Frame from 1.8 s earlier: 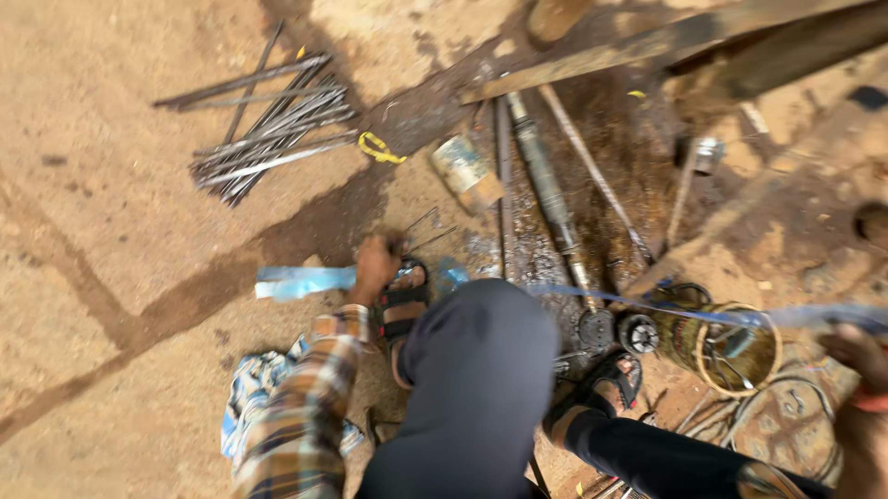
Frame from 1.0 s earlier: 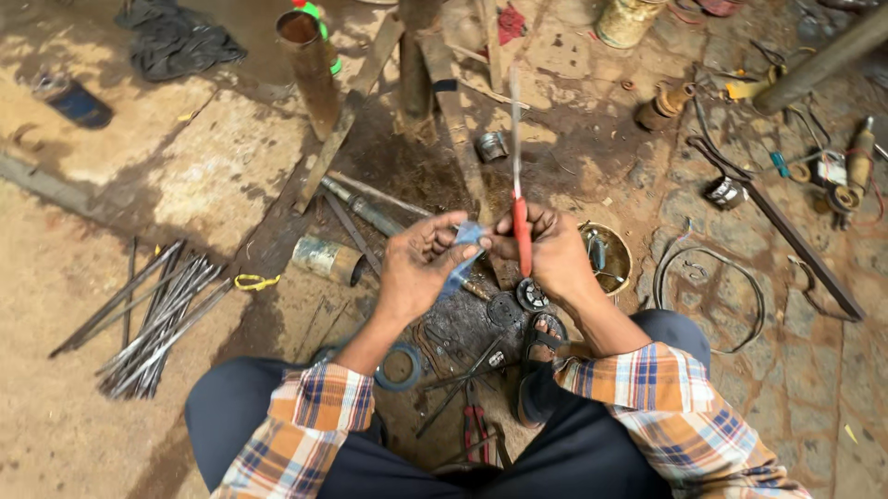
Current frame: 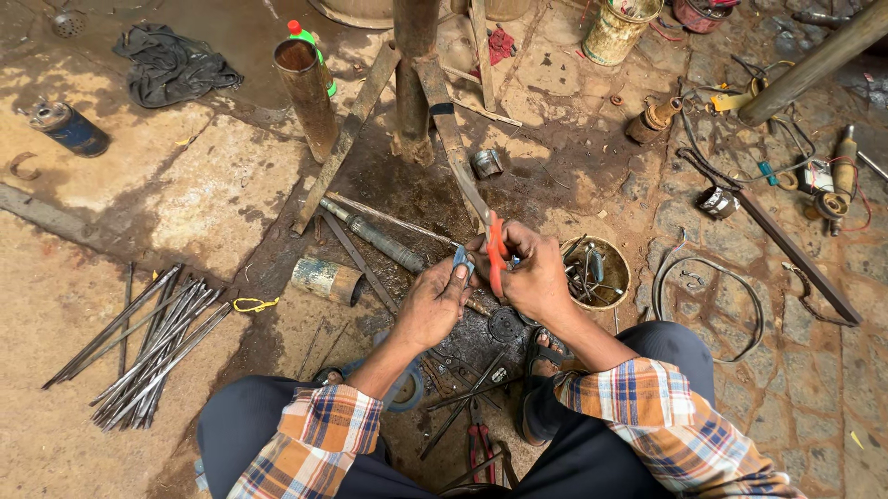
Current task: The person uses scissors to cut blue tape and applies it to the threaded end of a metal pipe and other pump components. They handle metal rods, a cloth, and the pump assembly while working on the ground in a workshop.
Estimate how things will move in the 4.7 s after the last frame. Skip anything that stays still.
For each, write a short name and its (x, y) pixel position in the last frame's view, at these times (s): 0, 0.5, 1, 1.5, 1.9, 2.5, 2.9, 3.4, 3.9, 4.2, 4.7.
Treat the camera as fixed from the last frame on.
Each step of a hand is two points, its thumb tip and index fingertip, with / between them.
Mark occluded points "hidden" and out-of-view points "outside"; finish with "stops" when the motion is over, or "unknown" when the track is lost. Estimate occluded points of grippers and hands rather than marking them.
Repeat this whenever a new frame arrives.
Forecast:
red-handled scissors: (493, 233) (489, 246) (432, 277) (461, 261) (452, 267) (464, 250) (446, 307) (432, 304) (437, 301) (438, 297) (489, 222)
blue tape unwound from a roll: (462, 261) (421, 268) (351, 274) (323, 265) (379, 303) (458, 305) (360, 248) (377, 256) (383, 259) (393, 259) (428, 283)
left hand: (466, 265)/(476, 288) (423, 234)/(437, 260) (239, 192)/(254, 197) (166, 202)/(182, 195) (450, 307)/(443, 294) (456, 301)/(445, 313) (351, 226)/(362, 239) (376, 242)/(379, 257) (387, 245)/(394, 251) (393, 247)/(405, 244) (397, 250)/(413, 249)
right hand: (477, 262)/(481, 248) (453, 280)/(470, 261) (421, 322)/(431, 308) (449, 308)/(461, 296) (480, 307)/(477, 303) (486, 289)/(480, 274) (450, 346)/(454, 348) (432, 344)/(445, 349) (433, 337)/(447, 345) (435, 333)/(452, 345) (457, 257)/(470, 245)

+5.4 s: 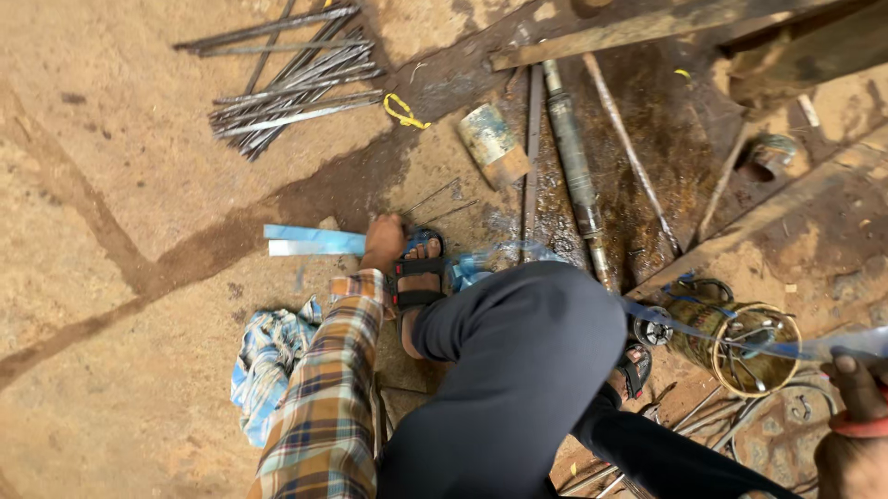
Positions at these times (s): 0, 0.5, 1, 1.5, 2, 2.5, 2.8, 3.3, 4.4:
red-handled scissors: (860, 423) outside outside outside outside (788, 326) (717, 295) (736, 316) (870, 374)
blue tape unwound from a roll: (721, 333) (778, 336) (791, 298) (783, 322) (791, 319) (742, 303) (655, 267) (604, 209) (768, 293)
cut strip of blue tape: (333, 241) (344, 226) (335, 260) stops
left hand: (405, 235)/(399, 227) (438, 196)/(432, 195) (792, 311)/(831, 282) (792, 332)/(783, 340) (786, 323)/(760, 338) (823, 275)/(803, 298) (701, 96)/(712, 126) outside (786, 301)/(751, 300)
right hand: (840, 383)/(848, 379) (841, 377)/(866, 376) (789, 327)/(818, 329) (814, 333)/(844, 344) (832, 335)/(862, 345) (716, 327)/(758, 328) (657, 314)/(675, 317) (681, 347)/(700, 344) (790, 404)/(801, 391)

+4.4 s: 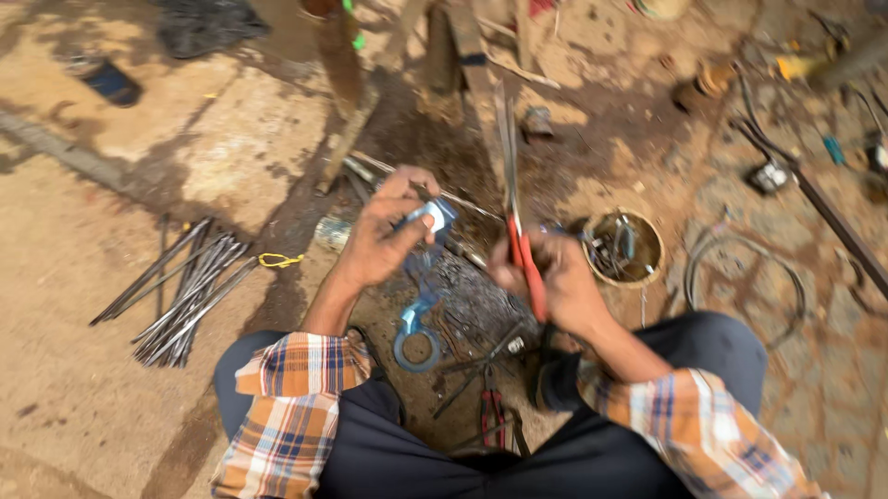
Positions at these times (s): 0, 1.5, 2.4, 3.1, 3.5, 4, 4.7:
red-handled scissors: (516, 231) (467, 276) (469, 266) (511, 205) (603, 225) (627, 243) (541, 191)
blue tape unwound from a roll: (430, 229) (410, 232) (423, 228) (462, 264) (517, 280) (543, 272) (469, 241)
cut strip of blue tape: hidden hidden hidden (382, 266) (246, 389) (271, 385) hidden
left hand: (437, 227)/(432, 238) (409, 219)/(414, 237) (421, 218)/(441, 215) (369, 220)/(386, 219) (297, 332)/(295, 328) (334, 336)/(336, 328) (414, 236)/(407, 229)
right hand: (495, 280)/(502, 267) (461, 314)/(482, 322) (461, 305)/(483, 314) (491, 246)/(499, 230) (572, 239)/(582, 237) (599, 242)/(605, 245) (512, 228)/(521, 221)

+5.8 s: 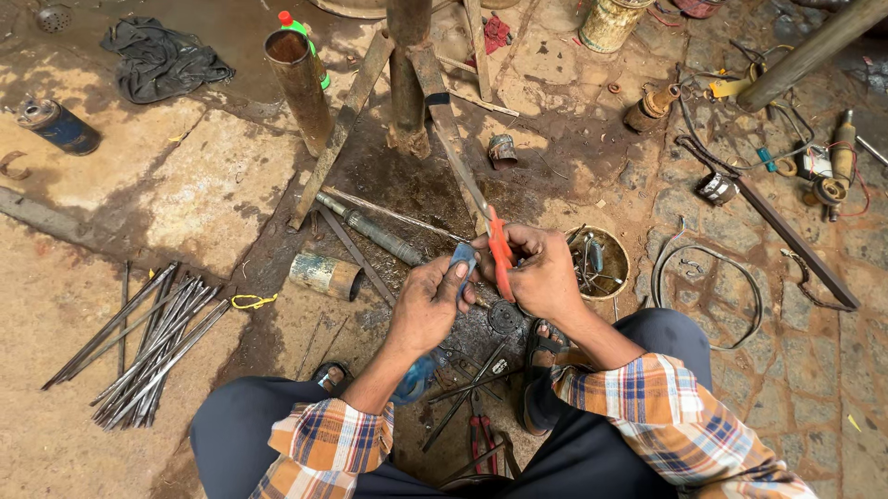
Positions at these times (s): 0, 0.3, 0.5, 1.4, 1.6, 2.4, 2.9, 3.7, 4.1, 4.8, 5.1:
red-handled scissors: (491, 229) (486, 227) (486, 226) (426, 277) (435, 285) (442, 290) (447, 287) (461, 290) (455, 291) (432, 313) (428, 311)
blue tape unwound from a roll: (463, 261) (461, 258) (462, 258) (377, 289) (333, 281) (310, 277) (309, 282) (477, 339) (436, 311) (349, 252) (367, 262)
left hand: (466, 263)/(479, 273) (463, 261)/(475, 275) (464, 259)/(472, 283) (260, 194)/(275, 204) (186, 198)/(195, 203) (143, 219)/(149, 219) (155, 231)/(146, 223) (471, 326)/(473, 310) (464, 321)/(451, 315) (321, 230)/(338, 239) (343, 239)/(354, 259)
right hand: (481, 261)/(481, 247) (478, 266)/(480, 249) (478, 266)/(483, 253) (429, 331)/(430, 318) (437, 329)/(434, 318) (449, 333)/(452, 320) (456, 324)/(450, 316) (505, 319)/(501, 320) (493, 316)/(493, 313) (440, 355)/(445, 355) (426, 345)/(440, 351)

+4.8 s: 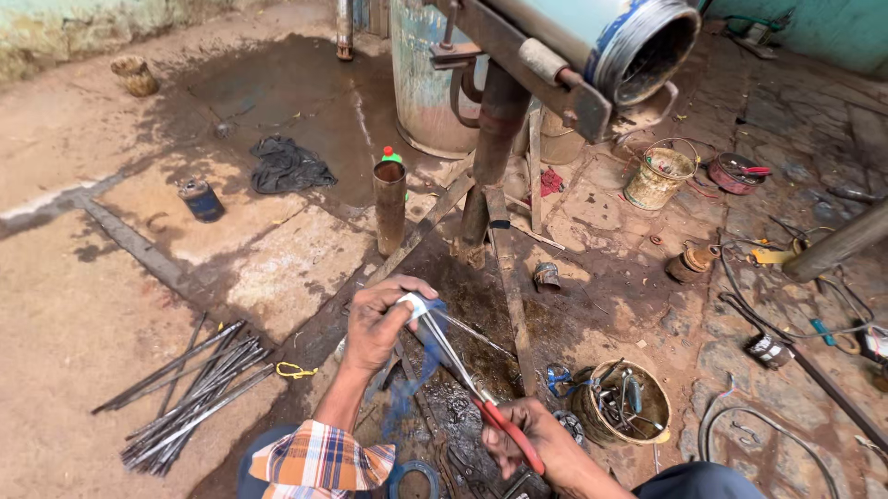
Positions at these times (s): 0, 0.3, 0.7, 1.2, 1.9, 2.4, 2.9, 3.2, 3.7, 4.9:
red-handled scissors: (481, 399) (479, 394) (480, 394) (481, 396) (484, 393) (486, 385) (543, 342) (569, 358) (588, 394) (578, 331)
blue tape unwound from a roll: (427, 326) (440, 336) (440, 339) (442, 340) (452, 347) (459, 346) (492, 391) (525, 399) (541, 420) (523, 350)
cut strip of blue tape: hidden hidden hidden hidden hidden hidden (407, 364) (220, 478) outside hidden
left hand: (411, 304)/(422, 313) (426, 314)/(430, 332) (428, 318)/(429, 337) (429, 318)/(429, 339) (439, 326)/(440, 347) (445, 330)/(456, 339) (401, 340)/(406, 353) (283, 462)/(277, 457) (332, 487)/(334, 481) (528, 356)/(519, 314)
right hand: (484, 440)/(488, 444) (473, 426)/(484, 438) (475, 425)/(486, 437) (474, 426)/(484, 436) (473, 425)/(488, 438) (477, 415)/(490, 426) (527, 367)/(529, 355) (549, 381)/(559, 374) (546, 398)/(558, 396) (547, 357)/(547, 338)

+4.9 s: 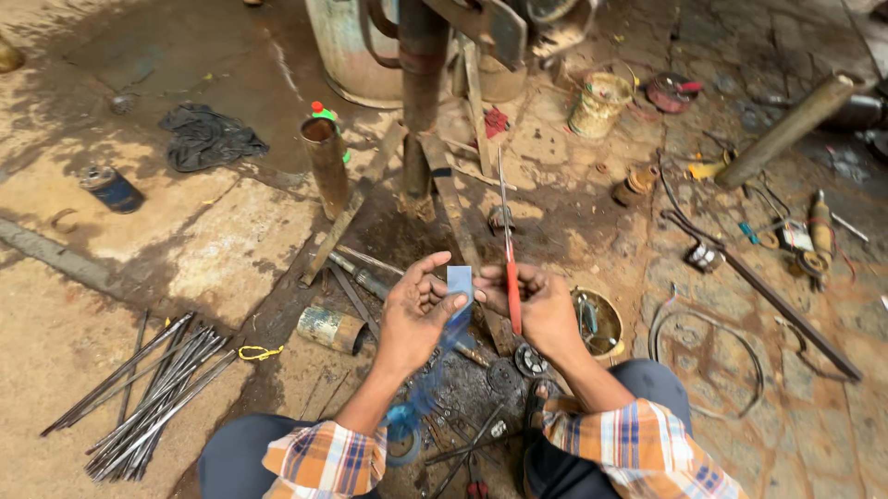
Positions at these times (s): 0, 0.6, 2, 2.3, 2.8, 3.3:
red-handled scissors: (511, 263) (510, 258) (480, 291) (436, 308) (448, 316) (461, 313)
blue tape unwound from a roll: (459, 291) (468, 305) (415, 295) (392, 321) (343, 312) (350, 313)
left hand: (464, 297)/(450, 257) (476, 301)/(488, 309) (412, 268)/(427, 286) (323, 248)/(333, 253) (218, 252)/(225, 249) (206, 254)/(217, 253)
right hand: (483, 294)/(482, 275) (487, 290)/(490, 276) (448, 326)/(447, 293) (434, 349)/(431, 341) (453, 357)/(449, 349) (465, 352)/(462, 346)

